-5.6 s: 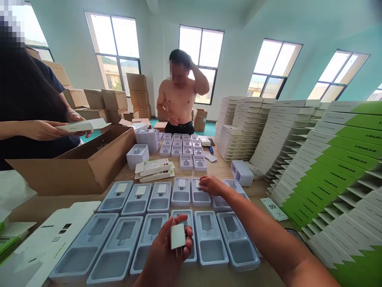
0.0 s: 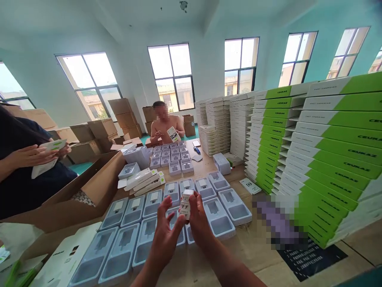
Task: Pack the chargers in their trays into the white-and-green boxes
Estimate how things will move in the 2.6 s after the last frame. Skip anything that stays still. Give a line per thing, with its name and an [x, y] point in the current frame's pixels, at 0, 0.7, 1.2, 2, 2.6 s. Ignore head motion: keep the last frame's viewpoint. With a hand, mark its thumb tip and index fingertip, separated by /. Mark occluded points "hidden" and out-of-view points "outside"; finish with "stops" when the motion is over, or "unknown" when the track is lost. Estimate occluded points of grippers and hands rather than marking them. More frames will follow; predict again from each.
white charger: [187, 196] [176, 218] [215, 176] [209, 180] [209, 180]
white charger: [186, 205] [179, 230] [183, 231] [183, 222] [213, 203]
white charger: [184, 214] hidden hidden [182, 230] [184, 225]
left hand: [178, 212]/[176, 198] [174, 215]/[181, 216] [179, 218]/[188, 221] [179, 218]/[182, 213] [179, 221]/[181, 213]
right hand: [192, 195]/[186, 195] [180, 233]/[175, 214] [213, 175]/[213, 173] [186, 239]/[180, 231] [217, 207]/[213, 209]

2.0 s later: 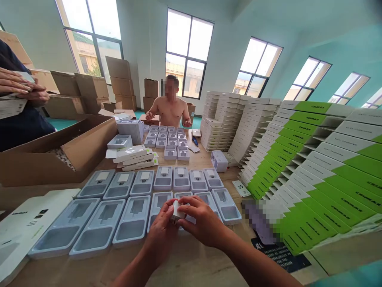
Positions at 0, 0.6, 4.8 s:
white charger: [177, 209] [205, 197] hidden
right hand: [179, 226]/[174, 217] [209, 201]/[205, 202] [49, 181]/[19, 180]

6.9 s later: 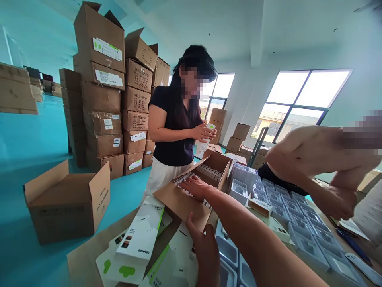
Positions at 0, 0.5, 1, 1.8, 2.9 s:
white charger: hidden [246, 209] outside [222, 277] [226, 286]
white charger: hidden [242, 220] outside hidden outside
white charger: hidden [241, 232] outside hidden outside
right hand: [194, 197]/[180, 187] [243, 238]/[243, 201] unknown

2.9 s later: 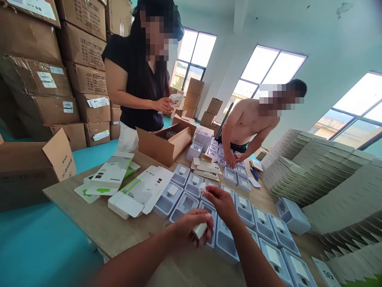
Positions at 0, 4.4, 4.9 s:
white charger: [204, 190] [188, 200] [188, 200]
white charger: [200, 230] [208, 207] hidden
left hand: [210, 213]/[212, 222] [180, 146]/[180, 137] [165, 172]/[163, 169]

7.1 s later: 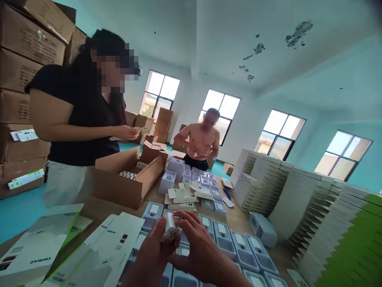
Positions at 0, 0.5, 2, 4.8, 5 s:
white charger: [170, 223] [210, 254] [211, 262] stops
white charger: [168, 233] [190, 256] [235, 276] [236, 270] [236, 270]
small white printed card: [298, 279] [298, 279] [298, 279] [307, 274] [302, 272]
left hand: [166, 213]/[172, 218] [195, 241]/[194, 242] outside unknown
right hand: [169, 253]/[168, 225] [214, 267]/[209, 259] [238, 282]/[231, 284] [301, 268]/[302, 267] [310, 269]/[297, 262]

